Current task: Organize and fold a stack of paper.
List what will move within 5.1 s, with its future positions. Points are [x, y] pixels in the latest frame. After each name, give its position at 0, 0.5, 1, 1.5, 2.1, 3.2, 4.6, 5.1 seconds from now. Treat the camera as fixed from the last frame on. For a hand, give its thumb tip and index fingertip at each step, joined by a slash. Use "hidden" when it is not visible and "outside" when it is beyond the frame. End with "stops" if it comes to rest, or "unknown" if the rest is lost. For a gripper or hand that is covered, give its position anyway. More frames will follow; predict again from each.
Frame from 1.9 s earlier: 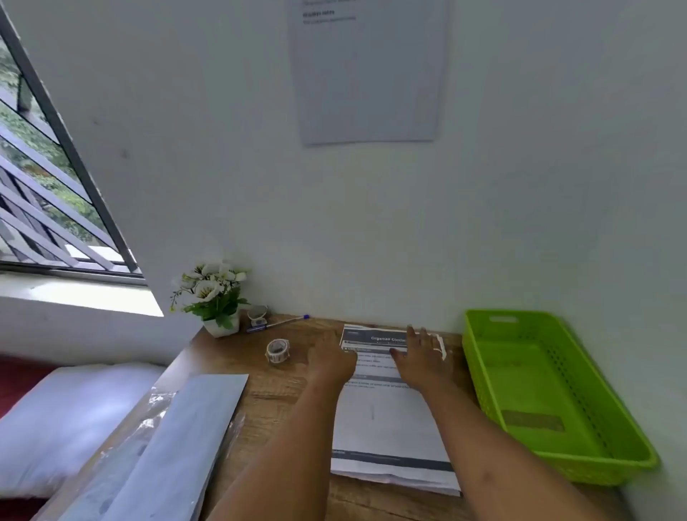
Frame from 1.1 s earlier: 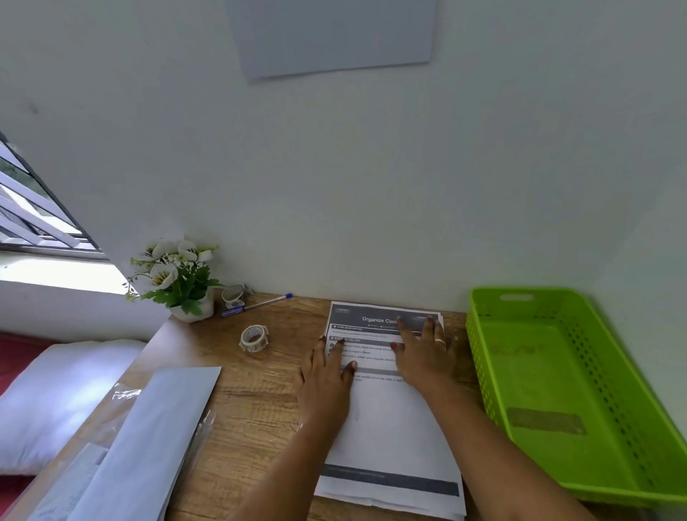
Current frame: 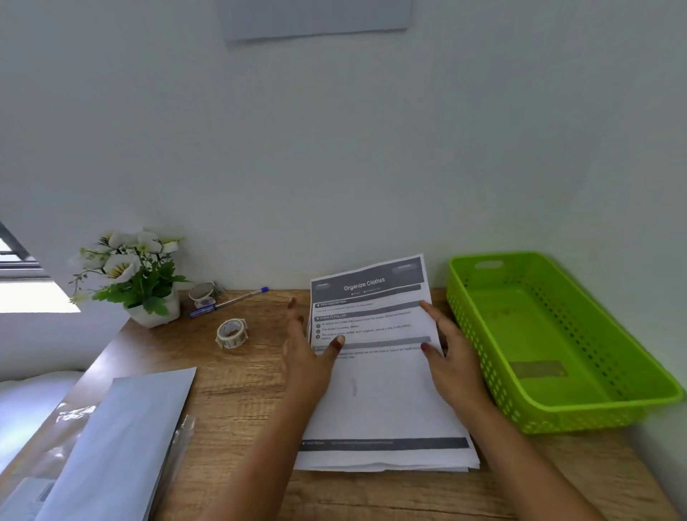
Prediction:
printed paper sheet titled Organize Clothes: [378, 365] [368, 419] outside [367, 493] outside outside [374, 514] outside
left hand: [339, 336]/[292, 298] [299, 347]/[251, 305] [290, 435]/[285, 411] [301, 378]/[298, 353] [300, 402]/[305, 388] [328, 410]/[332, 396] [292, 411]/[295, 385] [233, 386]/[267, 390]
right hand: [422, 345]/[418, 301] [428, 369]/[433, 316] [442, 479]/[468, 411] [411, 400]/[411, 351] [420, 406]/[428, 364] [382, 415]/[382, 411] [432, 385]/[437, 385] [389, 443]/[405, 450]

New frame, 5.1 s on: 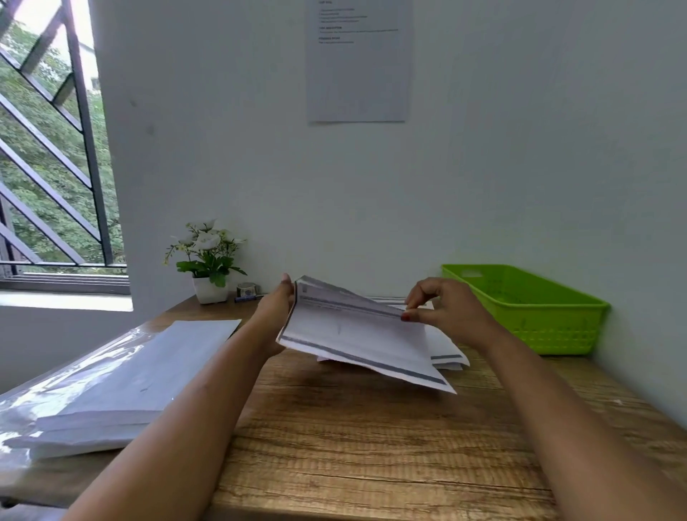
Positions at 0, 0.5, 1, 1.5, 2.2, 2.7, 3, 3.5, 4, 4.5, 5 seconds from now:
printed paper sheet titled Organize Clothes: [363, 333] [357, 344] [366, 325] [371, 311] [369, 307] [373, 302] [375, 308] [374, 299] [371, 309] [385, 297] [416, 276]
left hand: [292, 274]/[311, 289] [310, 302]/[316, 285] [311, 290]/[315, 280] [301, 300]/[315, 298] [334, 305]/[337, 267] [345, 291]/[343, 257] [351, 309]/[358, 303] [310, 297]/[317, 300] [342, 307]/[346, 309] [341, 298]/[344, 301] [312, 290]/[319, 288]
right hand: [399, 319]/[411, 313] [390, 335]/[389, 321] [415, 320]/[423, 273] [433, 309]/[429, 302] [400, 295]/[398, 281] [411, 304]/[405, 306] [405, 307]/[396, 308] [426, 290]/[422, 294] [398, 300]/[395, 304] [415, 288]/[414, 279] [441, 281]/[433, 277]

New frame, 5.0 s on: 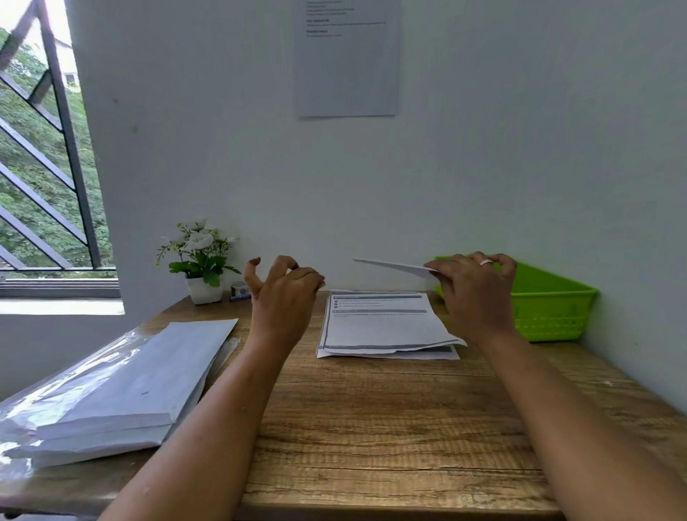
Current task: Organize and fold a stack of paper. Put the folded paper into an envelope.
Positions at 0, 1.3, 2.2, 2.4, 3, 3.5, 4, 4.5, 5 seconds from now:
printed paper sheet titled Organize Clothes: [413, 270] [374, 367] [374, 367] [374, 367] [374, 367] [374, 367] [374, 367] [378, 362] [392, 337]
long white envelope: [148, 367] [148, 367] [148, 367] [148, 367] [145, 367] [160, 317] [329, 280] [335, 320] [311, 308]
left hand: [309, 287]/[317, 285] [300, 318]/[316, 313] [178, 356]/[144, 335] [177, 347]/[147, 332] [142, 346]/[130, 332] [191, 316]/[165, 287] [318, 328]/[322, 290] [314, 345]/[315, 314] [295, 315]/[291, 295]
right hand: [437, 274]/[428, 270] [339, 333]/[337, 334] [176, 376]/[191, 358] [172, 367]/[185, 348] [157, 381]/[184, 351] [219, 320]/[213, 293] [370, 305]/[361, 275] [366, 369]/[375, 337] [383, 316]/[385, 322]

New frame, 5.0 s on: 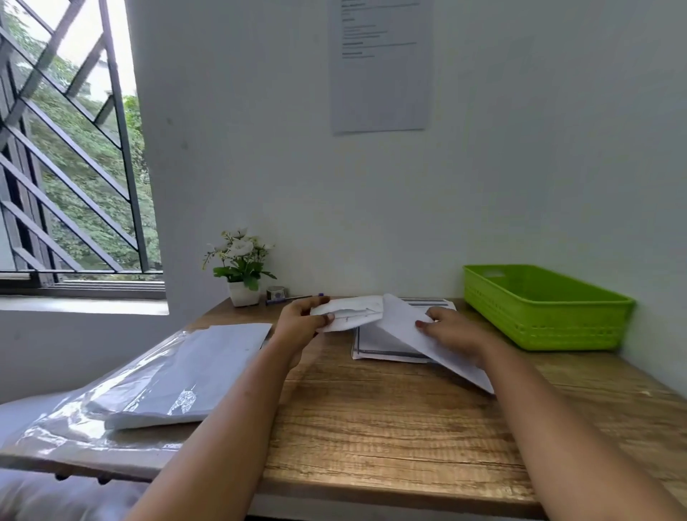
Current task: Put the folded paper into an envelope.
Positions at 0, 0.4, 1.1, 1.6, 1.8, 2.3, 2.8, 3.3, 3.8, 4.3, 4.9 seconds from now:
printed paper sheet titled Organize Clothes: [433, 338] [438, 327] [438, 340] [428, 338] [423, 339] [412, 356] [392, 332] [384, 322] [384, 320] hidden hidden
long white envelope: [350, 312] [348, 312] [354, 322] [359, 319] [364, 318] [370, 316] [367, 310] [375, 311] [385, 312] [379, 308] [370, 317]
left hand: [332, 318]/[328, 299] [330, 315]/[331, 303] [344, 337]/[345, 332] [342, 329]/[348, 320] [342, 323]/[347, 316] [354, 322]/[363, 315] [345, 311]/[350, 303] [350, 311]/[351, 300] [364, 313]/[363, 295] [362, 315]/[370, 297] [350, 318]/[347, 301]
right hand: [416, 321]/[418, 327] [433, 300]/[434, 307] [406, 326]/[396, 329] [415, 344]/[399, 345] [399, 340]/[388, 341] [395, 323]/[411, 331] [406, 336]/[401, 326] [385, 312]/[400, 312] [389, 320]/[393, 306] [383, 311]/[397, 308] [377, 348]/[378, 321]

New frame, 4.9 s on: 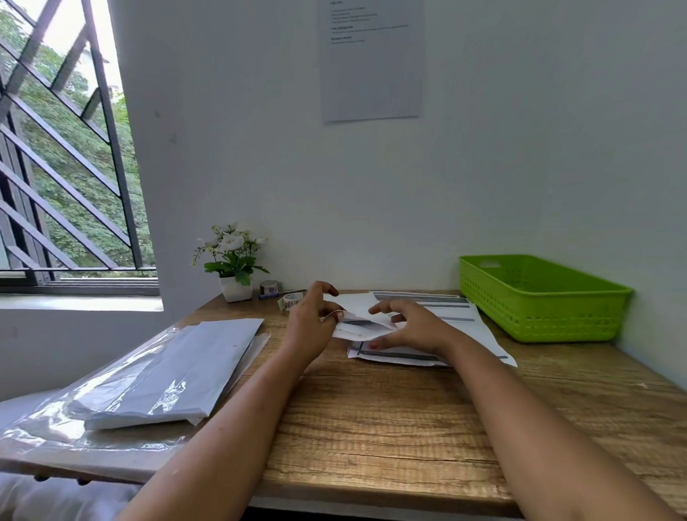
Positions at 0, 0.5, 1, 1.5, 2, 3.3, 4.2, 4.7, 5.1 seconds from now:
left hand: [339, 312]/[335, 295] [349, 326]/[343, 318] [339, 339]/[342, 325] [343, 318]/[353, 321] [350, 307]/[355, 303] [360, 321]/[357, 317] [320, 306]/[325, 308] [349, 307]/[354, 303] [346, 308]/[350, 312]
right hand: [366, 343]/[368, 315] [382, 323]/[381, 329] [368, 341]/[363, 338] [365, 315]/[362, 317] [377, 312]/[377, 312] [371, 313]/[367, 316] [381, 309]/[385, 314] [378, 307]/[378, 311] [371, 306]/[368, 304]

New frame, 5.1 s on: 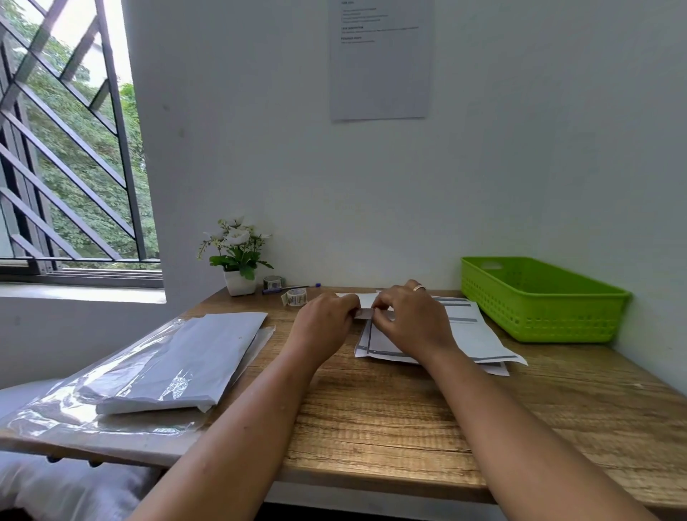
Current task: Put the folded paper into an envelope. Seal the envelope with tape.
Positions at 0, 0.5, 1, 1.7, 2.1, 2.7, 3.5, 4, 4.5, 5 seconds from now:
long white envelope: [365, 303] [369, 303] [370, 302] [314, 275] [323, 283] [350, 311] [382, 343] [370, 339] [366, 344] [366, 344]
stack of printed papers: [435, 330] [435, 330] [435, 330] [435, 330] [455, 342] [436, 330] [418, 318] stops
left hand: [351, 304]/[355, 308] [351, 301]/[354, 310] [346, 297]/[351, 305] [279, 270]/[285, 270] [268, 268]/[269, 260] unknown
right hand: [376, 302]/[373, 301] [392, 296]/[391, 299] [400, 293]/[399, 296] [415, 281]/[427, 277] [396, 297]/[408, 293] unknown

